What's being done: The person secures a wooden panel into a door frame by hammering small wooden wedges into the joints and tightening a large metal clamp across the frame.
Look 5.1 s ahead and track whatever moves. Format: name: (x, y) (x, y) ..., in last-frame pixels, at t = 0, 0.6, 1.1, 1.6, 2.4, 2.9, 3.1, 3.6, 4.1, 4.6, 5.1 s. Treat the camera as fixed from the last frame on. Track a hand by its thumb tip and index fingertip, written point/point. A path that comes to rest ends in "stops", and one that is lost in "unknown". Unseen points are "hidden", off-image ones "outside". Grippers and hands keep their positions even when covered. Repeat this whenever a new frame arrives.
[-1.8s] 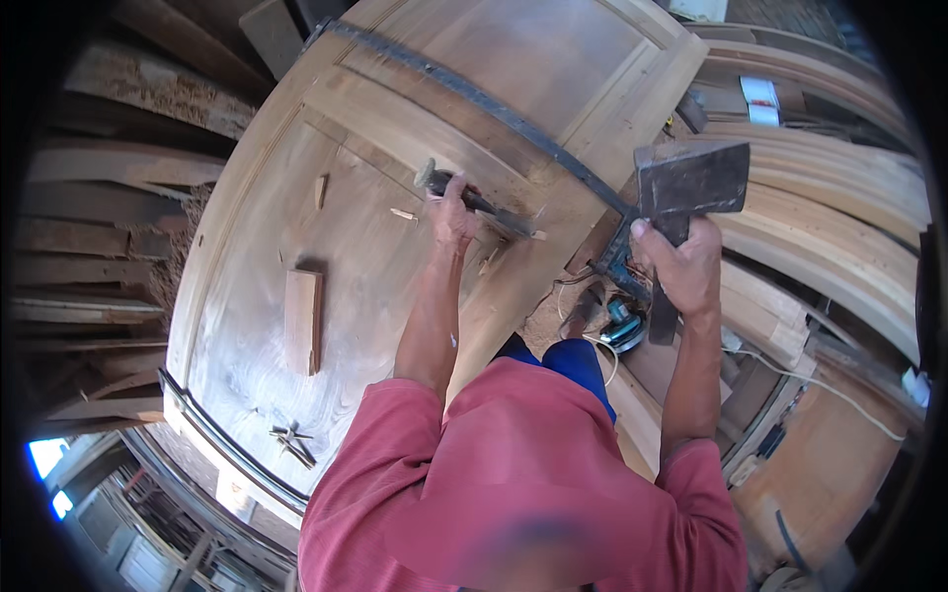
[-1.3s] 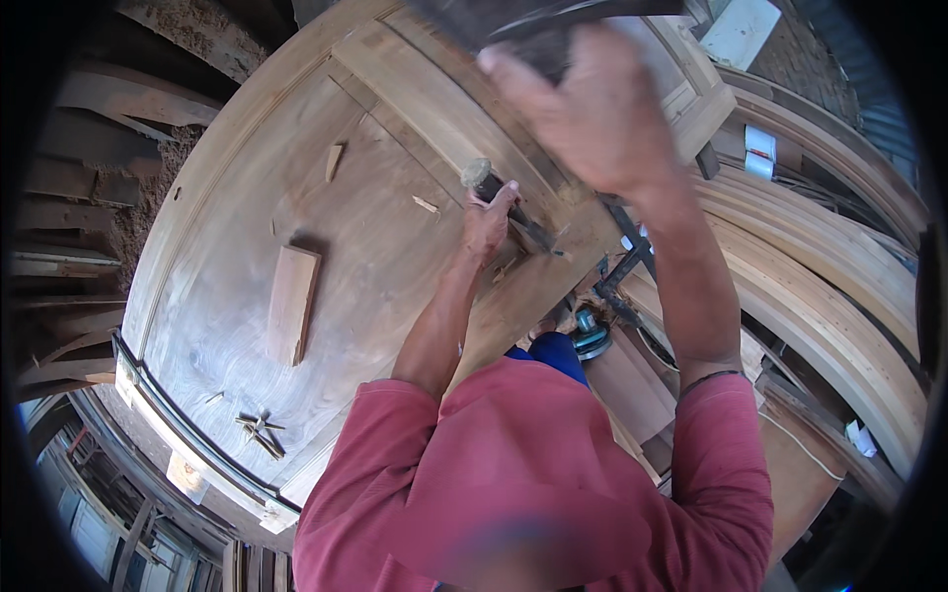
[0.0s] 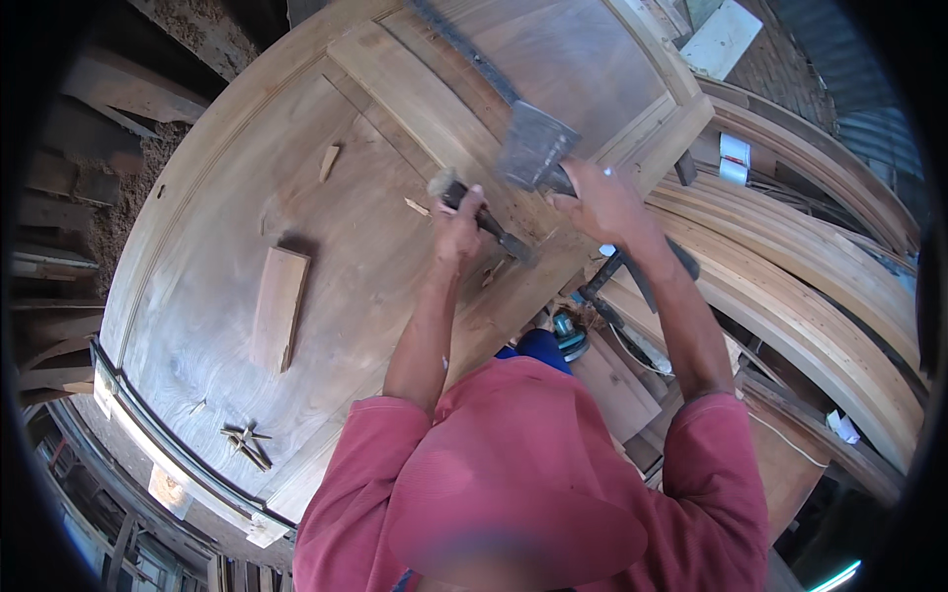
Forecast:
dark square-headed mallet: (563, 175) (565, 273) (564, 279) (572, 286) (582, 261) (521, 309) (462, 308) (465, 239) (348, 340) (270, 414) (290, 441)
dark-handled chisel: (483, 219) (391, 248) (391, 211) (391, 274) (245, 446) stops
thin wooden wedge peg: hidden hidden hidden hidden hidden hidden hidden (240, 433) (242, 475) (308, 562) (308, 581)
left hand: (482, 188)/(469, 183) (422, 178)/(402, 180) (421, 215)/(394, 193) (465, 242)/(441, 198) (458, 364)/(455, 348) (321, 436)/(295, 439) (292, 446)/(267, 453) (258, 440)/(262, 437) (259, 485)/(253, 474) (311, 561)/(305, 555) (305, 577)/(303, 573)
right hand: (561, 200)/(562, 168) (558, 283)/(566, 277) (557, 289)/(564, 280) (549, 288)/(552, 294) (559, 265)/(567, 276) (502, 321)/(508, 319) (449, 325)/(450, 319) (438, 233)/(454, 224) (333, 347)/(333, 330) (268, 428)/(268, 411) (286, 455)/(286, 433)

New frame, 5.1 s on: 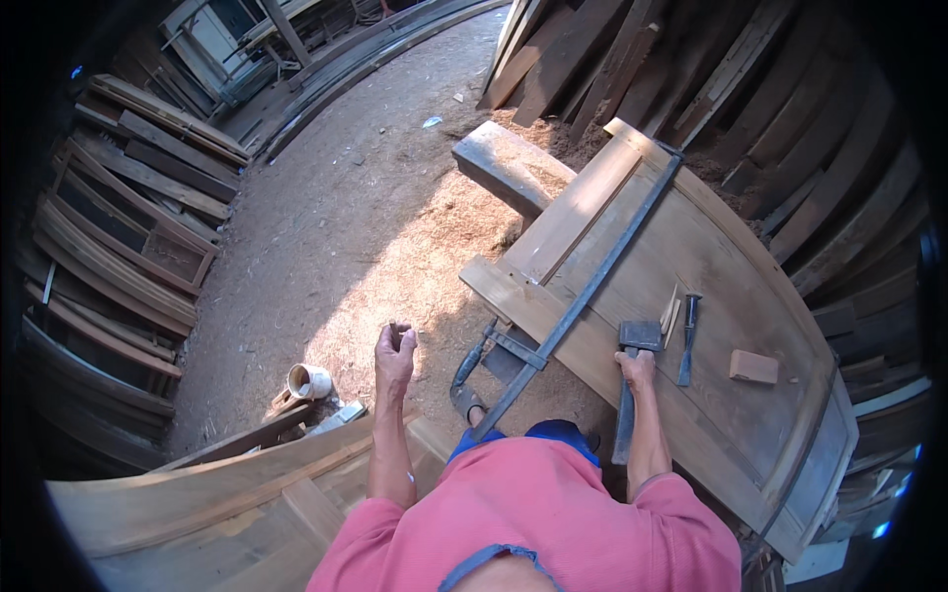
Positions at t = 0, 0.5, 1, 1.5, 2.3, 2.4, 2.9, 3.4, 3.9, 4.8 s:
dark square-headed mallet: (635, 363) (634, 360) (633, 370) (557, 411) (560, 330) (516, 324) (544, 279) (548, 279) (534, 302) (519, 300)
thin wooden wedge peg: (394, 332) (441, 305) (479, 274) (516, 244) (535, 276) (534, 278) (531, 274) (532, 280) (533, 290) (535, 281)
left hand: (412, 331)/(408, 327) (453, 315)/(442, 303) (497, 281)/(494, 258) (516, 259)/(521, 254) (532, 286)/(539, 291) (528, 292)/(538, 294) (528, 293)/(536, 290) (529, 296)/(536, 293) (524, 305)/(532, 303) (534, 302)/(541, 298)
right hand: (620, 355)/(634, 357) (617, 348)/(636, 355) (619, 356)/(628, 358) (566, 395)/(564, 396) (548, 295)/(557, 306) (531, 278)/(536, 286) (526, 248)/(546, 263) (524, 263)/(536, 282) (513, 293)/(521, 310) (501, 298)/(511, 312)

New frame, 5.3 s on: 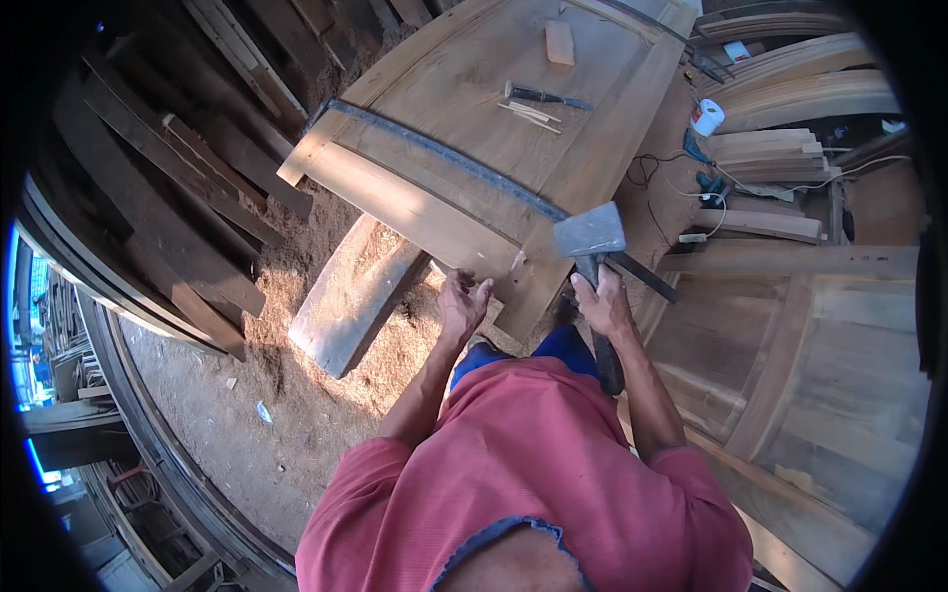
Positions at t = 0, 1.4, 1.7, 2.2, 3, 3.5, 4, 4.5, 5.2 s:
dark square-headed mallet: (591, 263) (676, 260) (677, 266) (679, 296) (736, 473) (625, 328) (707, 437) (620, 387) (600, 110)
dark-handled chisel: (547, 98) (538, 98) (553, 74) (575, 139) (584, 252) (577, 265) (563, 298) (603, 265) (476, 218)
left hand: (490, 283)/(468, 269) (502, 111)/(504, 98) (538, 84)/(543, 80) (576, 163)/(576, 142) (612, 266)/(602, 261) (589, 292)/(601, 277) (583, 336)/(602, 324) (601, 282)/(610, 270) (472, 192)/(459, 184)
right hand: (574, 281)/(585, 279) (664, 260)/(664, 270) (665, 264)/(660, 274) (662, 290)/(655, 297) (745, 460)/(748, 448) (609, 338)/(620, 339) (708, 415)/(703, 416) (595, 375)/(600, 378) (566, 129)/(569, 133)

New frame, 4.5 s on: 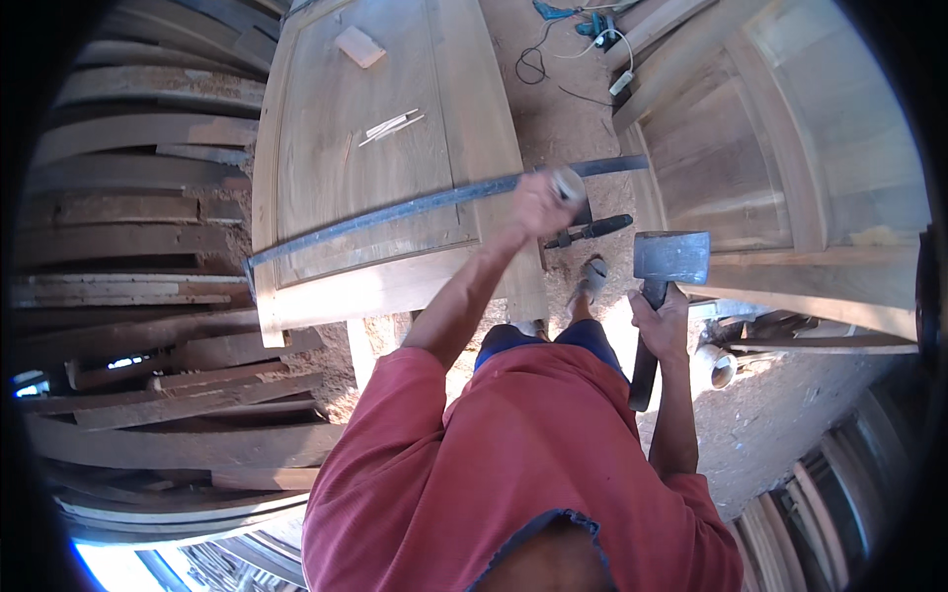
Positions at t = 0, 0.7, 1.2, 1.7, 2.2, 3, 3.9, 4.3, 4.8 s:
dark square-headed mallet: (662, 287) (386, 114) (315, 228) (353, 221) (368, 218) (535, 246) (549, 229) (627, 263) (659, 288)
dark-handled chisel: (560, 195) (427, 249) (422, 254) (422, 257) (435, 255) (344, 259) (363, 256) stops
thin wooden wedge peg: (394, 129) (394, 129) (394, 129) (394, 129) (394, 129) (394, 129) (394, 129) (394, 129) (415, 143)
left hand: (572, 208)/(572, 190) (405, 230)/(392, 231) (410, 234)/(406, 236) (413, 233)/(410, 237) (422, 230)/(418, 231) (386, 242)/(379, 214) (497, 279)/(440, 261) (431, 176)/(412, 160) (403, 162)/(392, 152)
right hand: (632, 296)/(639, 292) (384, 157)/(390, 154) (328, 239)/(329, 223) (355, 235)/(352, 216) (379, 225)/(376, 212) (530, 261)/(540, 251) (538, 253)/(546, 251) (613, 289)/(620, 288) (642, 303)/(651, 305)

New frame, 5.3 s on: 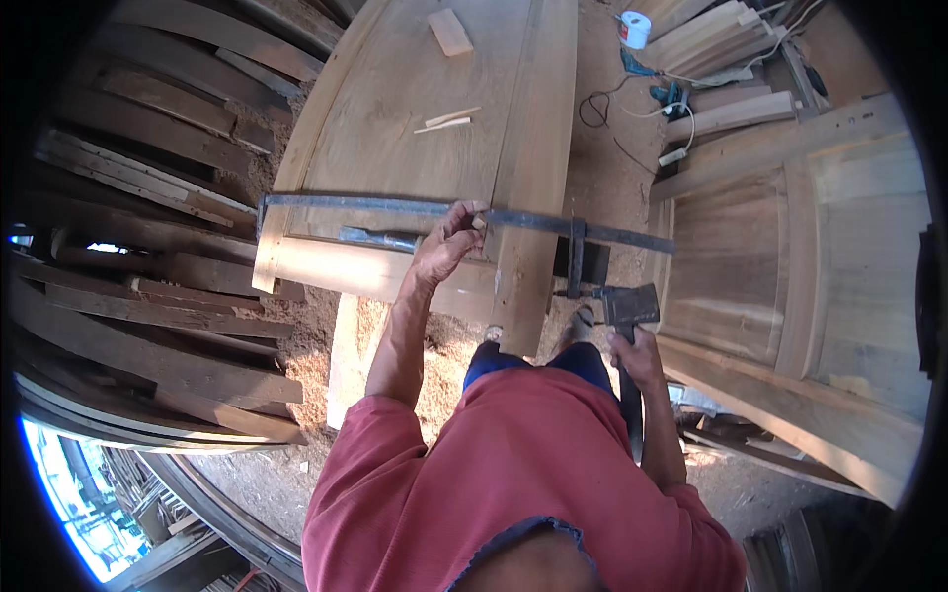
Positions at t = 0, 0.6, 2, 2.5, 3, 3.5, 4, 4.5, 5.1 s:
dark square-headed mallet: (630, 333) (682, 327) (533, 313) (596, 382) (606, 332) (564, 320) (549, 318) (588, 319) (581, 309)
thin wooden wedge peg: (478, 223) (489, 277) (480, 307) stops
left hand: (478, 226)/(486, 213) (496, 276)/(493, 275) (468, 297)/(501, 289) (469, 290)/(505, 278) (464, 290)/(499, 278) (464, 289)/(499, 278) (464, 290)/(501, 283) (463, 291)/(498, 282) (475, 317)/(493, 329)
right hand: (611, 338)/(613, 343) (648, 344)/(654, 315) (533, 332)/(544, 318) (528, 352)/(550, 331) (534, 339)/(544, 325) (530, 340)/(545, 322) (534, 342)/(548, 318) (540, 334)/(548, 321) (559, 333)/(570, 324)

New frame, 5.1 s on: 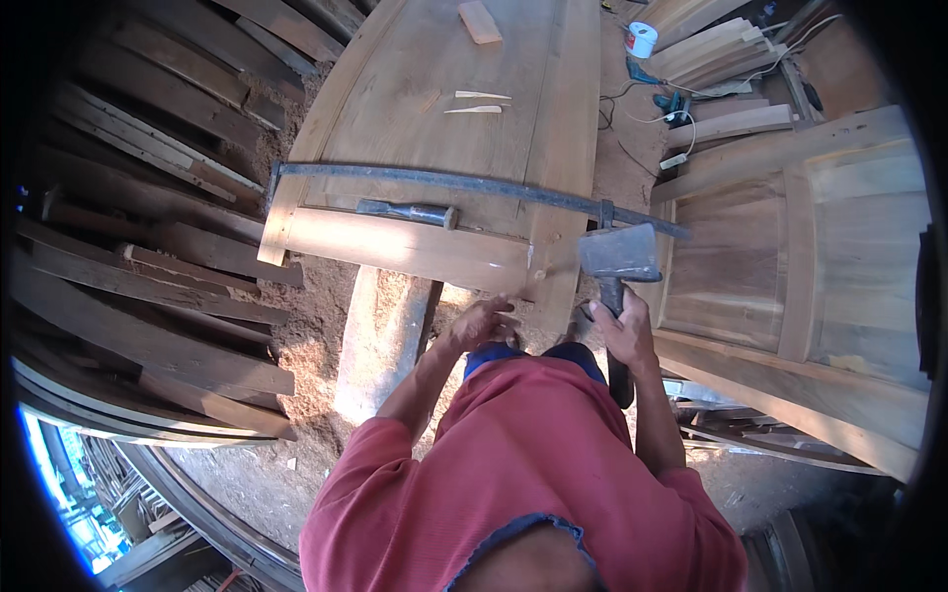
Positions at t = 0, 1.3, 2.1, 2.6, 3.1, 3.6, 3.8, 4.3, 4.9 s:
dark square-headed mallet: (616, 281) (791, 395) (661, 305) (751, 385) (654, 373) (677, 297) (646, 214) (359, 120) (426, 199)
dark-handled chisel: (407, 213) (613, 262) (608, 274) (600, 306) (602, 300) (485, 227) (473, 247) (461, 252) (459, 256)
left hand: (502, 294)/(515, 310) (621, 261)/(616, 258) (616, 283)/(620, 269) (614, 335)/(626, 319) (615, 321)/(630, 300) (465, 194)/(461, 196) (463, 225)/(455, 224) (475, 231)/(471, 235) (477, 232)/(470, 235)
right hand: (596, 303)/(604, 296) (765, 379)/(773, 372) (644, 328)/(653, 328) (744, 361)/(735, 369) (636, 371)/(642, 373) (650, 302)/(655, 300) (615, 232)/(621, 236) (350, 159)/(375, 146) (426, 209)/(423, 194)

